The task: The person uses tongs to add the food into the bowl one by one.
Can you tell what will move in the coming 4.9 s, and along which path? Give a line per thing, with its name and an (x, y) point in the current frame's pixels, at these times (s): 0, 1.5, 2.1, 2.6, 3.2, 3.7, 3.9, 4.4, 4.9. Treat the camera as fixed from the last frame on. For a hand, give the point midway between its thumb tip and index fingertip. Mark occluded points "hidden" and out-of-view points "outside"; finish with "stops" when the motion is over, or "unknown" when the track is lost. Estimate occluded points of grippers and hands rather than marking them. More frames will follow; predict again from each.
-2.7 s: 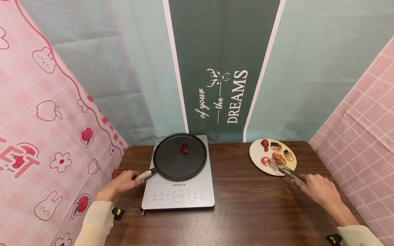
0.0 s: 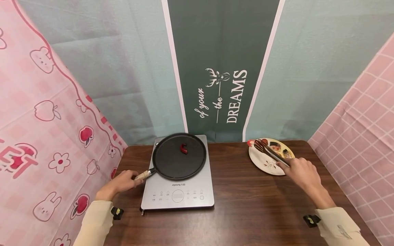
metal tongs with slotted tips: (273, 155) (256, 148) (251, 147) (245, 145) (239, 145) (234, 145) (232, 145) (227, 144) (220, 145)
red and white shrimp: (251, 143) (235, 136) (229, 135) (224, 134) (217, 135) (212, 135) (210, 135) (204, 135) (198, 137)
right hand: (285, 162) (267, 157) (262, 154) (258, 154) (251, 155) (246, 155) (243, 154) (238, 153) (231, 153)

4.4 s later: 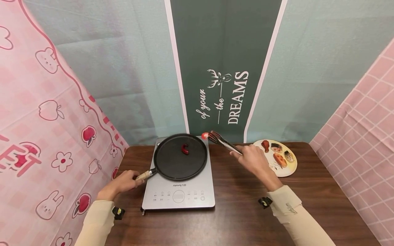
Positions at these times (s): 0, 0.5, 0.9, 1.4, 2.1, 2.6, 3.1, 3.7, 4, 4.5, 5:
metal tongs with slotted tips: (228, 145) (222, 146) (216, 146) (207, 148) (197, 151) (192, 155) (188, 158) (186, 162) stops
red and white shrimp: (206, 136) (199, 138) (194, 138) (186, 142) (177, 147) (171, 152) (168, 157) (168, 161) stops
right hand: (239, 154) (232, 154) (226, 154) (219, 156) (209, 159) (203, 162) (200, 165) (199, 169) (200, 171) stops

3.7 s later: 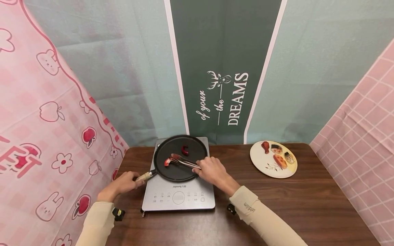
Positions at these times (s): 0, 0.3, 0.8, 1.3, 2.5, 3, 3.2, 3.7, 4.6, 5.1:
metal tongs with slotted tips: (187, 163) (186, 164) (187, 164) (188, 164) (198, 160) (200, 160) (202, 159) (211, 155) (228, 154) (232, 154)
right hand: (199, 170) (200, 172) (200, 173) (202, 173) (213, 168) (216, 168) (218, 167) (225, 165) (241, 164) (247, 164)

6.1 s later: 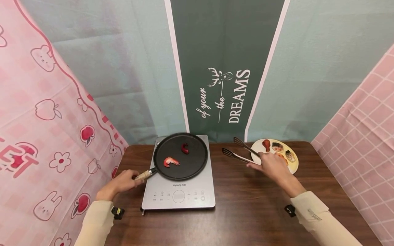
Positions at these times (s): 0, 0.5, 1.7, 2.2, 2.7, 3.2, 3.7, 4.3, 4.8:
metal tongs with slotted tips: (245, 154) (250, 154) (265, 151) (269, 152) (274, 152) (276, 152) stops
right hand: (260, 165) (265, 165) (279, 165) (282, 165) (287, 165) (289, 165) stops

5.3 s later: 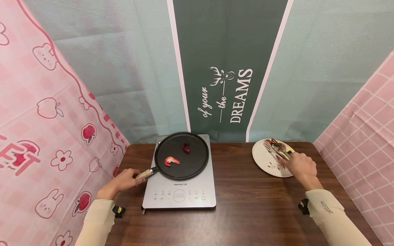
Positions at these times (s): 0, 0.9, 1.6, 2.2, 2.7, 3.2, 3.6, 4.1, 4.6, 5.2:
metal tongs with slotted tips: (281, 152) (281, 151) (282, 150) (281, 148) (278, 147) (274, 146) (271, 144) (267, 142) (264, 141) (259, 141)
reddish-brown chicken drumstick: (270, 143) (271, 143) (271, 142) (269, 139) (265, 136) (260, 134) (257, 132) (253, 131) (250, 130) (244, 130)
right hand: (293, 164) (296, 162) (295, 162) (295, 161) (291, 158) (288, 155) (284, 153) (281, 153) (278, 153) (273, 154)

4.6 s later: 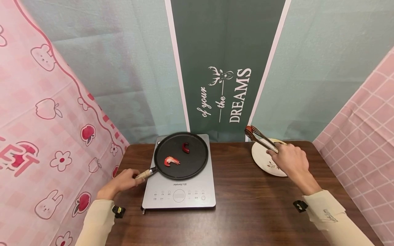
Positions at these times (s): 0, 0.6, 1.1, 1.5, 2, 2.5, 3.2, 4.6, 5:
metal tongs with slotted tips: (263, 141) (258, 141) (250, 141) (241, 141) (231, 144) (223, 147) (211, 152) (201, 161) (201, 163)
reddish-brown chicken drumstick: (249, 130) (243, 130) (235, 130) (226, 131) (214, 133) (207, 138) (195, 143) (185, 154) (185, 156)
right hand: (277, 153) (272, 153) (265, 152) (257, 153) (246, 154) (237, 156) (226, 161) (215, 171) (215, 173)

